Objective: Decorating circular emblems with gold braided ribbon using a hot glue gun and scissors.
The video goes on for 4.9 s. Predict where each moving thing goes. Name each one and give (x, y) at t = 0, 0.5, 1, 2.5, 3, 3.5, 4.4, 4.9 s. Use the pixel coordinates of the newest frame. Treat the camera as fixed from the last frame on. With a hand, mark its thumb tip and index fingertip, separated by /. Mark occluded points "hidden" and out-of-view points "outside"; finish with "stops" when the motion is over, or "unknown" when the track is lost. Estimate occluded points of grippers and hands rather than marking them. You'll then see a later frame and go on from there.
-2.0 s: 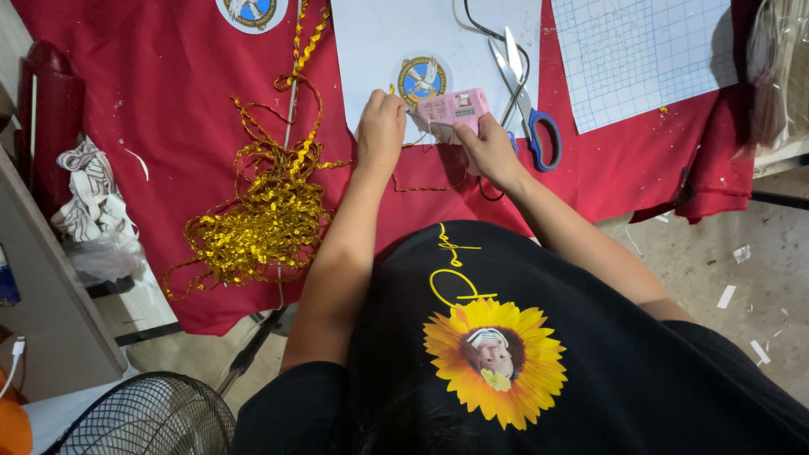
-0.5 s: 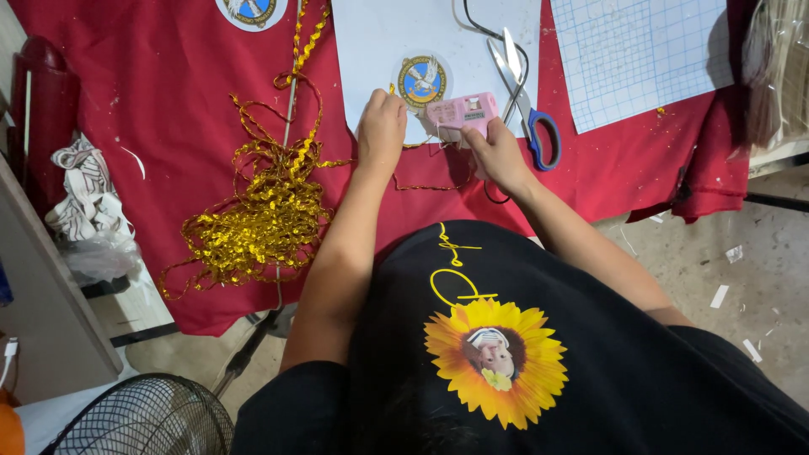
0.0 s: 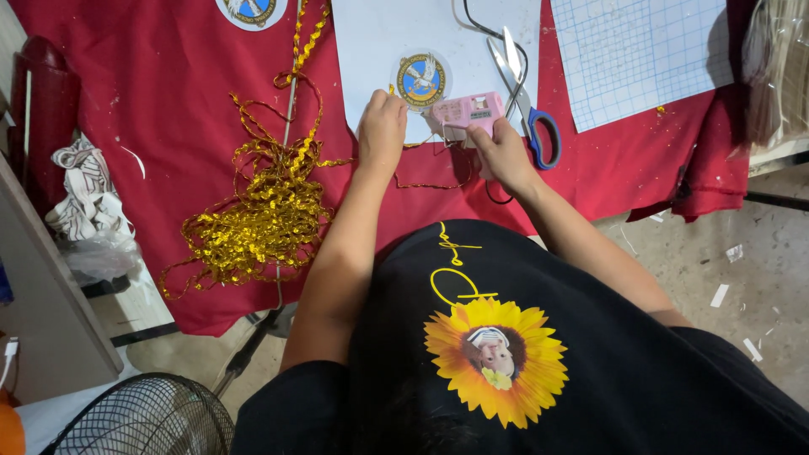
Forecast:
pink hot glue gun: (471, 111) (477, 112) (483, 112) (494, 104) (494, 104) (496, 102) (503, 96) (639, 80)
right hand: (473, 127)/(475, 130) (478, 126)/(478, 130) (481, 126)/(482, 130) (493, 119)/(492, 122) (492, 119)/(494, 123) (493, 118)/(496, 122) (500, 115)/(515, 103) (643, 100)/(632, 108)

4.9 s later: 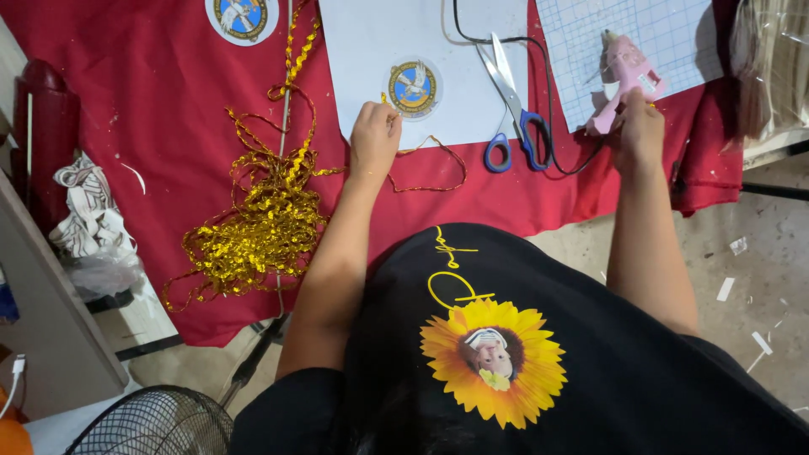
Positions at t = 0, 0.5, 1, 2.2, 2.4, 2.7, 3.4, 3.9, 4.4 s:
gold braided ribbon: (401, 152) (407, 152) (409, 124) stops
left hand: (400, 119)/(393, 114) (401, 118)/(394, 113) (395, 126)/(399, 115) (399, 139)/(407, 118) (399, 139)/(407, 117) (401, 140)/(411, 116) stops
right hand: (635, 96)/(625, 104) (433, 135)/(427, 133) (411, 141)/(421, 139) (431, 120)/(439, 124) (430, 120)/(438, 125) (430, 120)/(440, 126) (427, 116)/(438, 122) (439, 112)/(447, 112) (435, 108)/(447, 108)

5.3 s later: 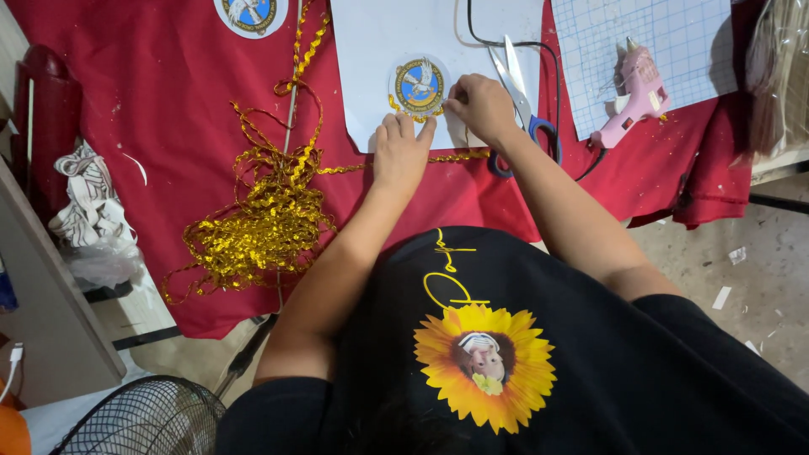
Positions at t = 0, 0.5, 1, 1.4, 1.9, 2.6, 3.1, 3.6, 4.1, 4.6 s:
round blue and gold dove emblem: (418, 86) (418, 86) (418, 86) (418, 86) (418, 86) (418, 86) (418, 86) (418, 86) (434, 92) (429, 94)
left hand: (416, 140)/(430, 116) (421, 136)/(437, 111) (422, 136)/(436, 112) (421, 137)/(436, 112) (420, 140)/(435, 112) (409, 144)/(411, 115) stops
right hand: (446, 104)/(456, 98) (455, 106)/(458, 98) (450, 99)/(458, 90) (448, 100)/(457, 89) (446, 98)/(459, 86) (458, 110)/(462, 89) (444, 152)/(431, 125) (459, 138)/(450, 107) (456, 147)/(439, 124) (453, 147)/(437, 124)

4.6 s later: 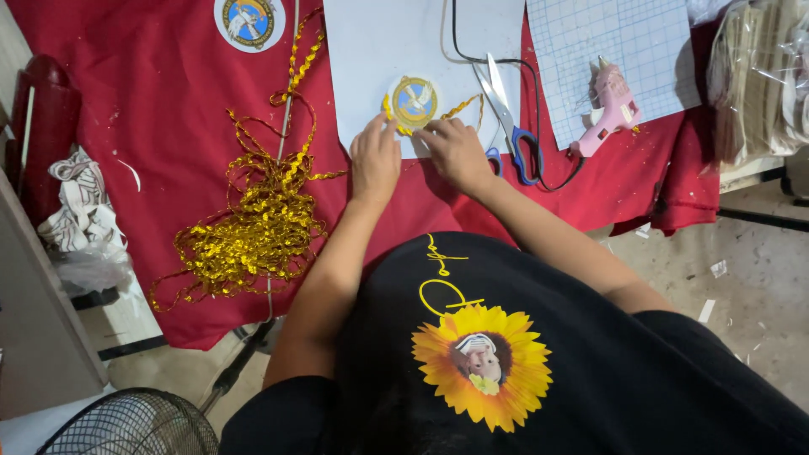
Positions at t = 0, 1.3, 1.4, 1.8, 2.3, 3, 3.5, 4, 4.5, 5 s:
pink hot glue gun: (613, 104) (613, 104) (613, 104) (613, 104) (613, 104) (640, 82) (666, 84) (630, 81) (546, 93) (466, 67)
gold braided ribbon: (407, 131) (415, 124) (425, 124) (415, 135) (406, 136) (435, 136) (415, 143) (400, 139) (422, 141) (426, 138)
round blue and gold dove emblem: (413, 101) (415, 93) (415, 95) (414, 101) (416, 100) (422, 97) (422, 97) (422, 97) (439, 100) (432, 92)
left hand: (396, 140)/(394, 119) (390, 121)/(385, 127) (413, 124)/(397, 136) (400, 132)/(404, 125) (421, 141)/(406, 133) (431, 131)/(408, 123) (397, 125)/(399, 110) (385, 121)/(383, 108) (413, 123)/(414, 115) (419, 124)/(415, 118)
right hand: (437, 151)/(421, 129) (456, 125)/(456, 116) (457, 125)/(458, 121) (430, 145)/(437, 140) (445, 164)/(440, 144) (629, 103)/(647, 99) (650, 113)/(678, 94) (613, 109)/(636, 89) (539, 121)/(544, 94) (467, 92)/(467, 79)

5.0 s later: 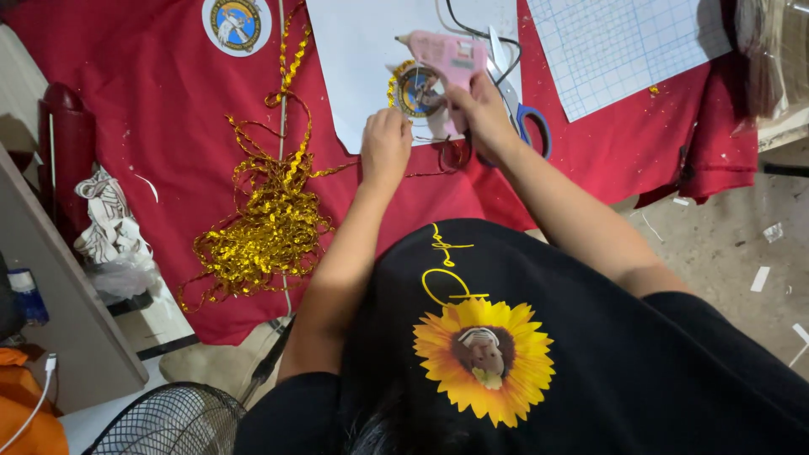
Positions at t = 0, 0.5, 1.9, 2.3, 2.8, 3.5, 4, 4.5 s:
pink hot glue gun: (451, 61) (468, 111) (458, 112) (459, 111) (463, 111) (472, 109) (478, 108) (481, 105)
right hand: (452, 88)/(453, 73) (471, 126)/(470, 122) (460, 126)/(465, 120) (462, 124)/(468, 124) (465, 125)/(470, 125) (474, 122)/(478, 122) (480, 119)/(485, 121) (481, 116)/(487, 118)

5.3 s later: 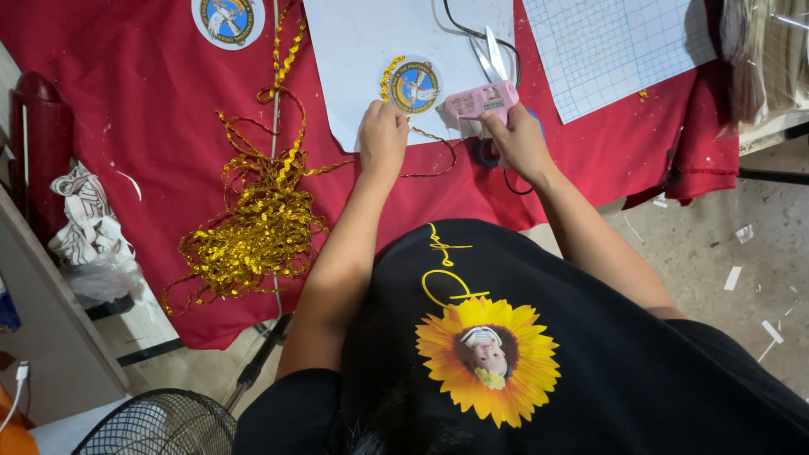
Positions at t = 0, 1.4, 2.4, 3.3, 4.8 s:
pink hot glue gun: (487, 102) (648, 71) stops
gold braided ribbon: (417, 129) (423, 131) (422, 129) (423, 116) (423, 111)
left hand: (399, 116)/(396, 118) (408, 118)/(404, 119) (408, 117)/(405, 121) (410, 140)/(411, 115) (414, 137)/(421, 110)
right hand: (485, 113)/(491, 114) (660, 88)/(663, 94) (436, 145)/(439, 136) (440, 117)/(445, 114) (439, 105)/(448, 103)

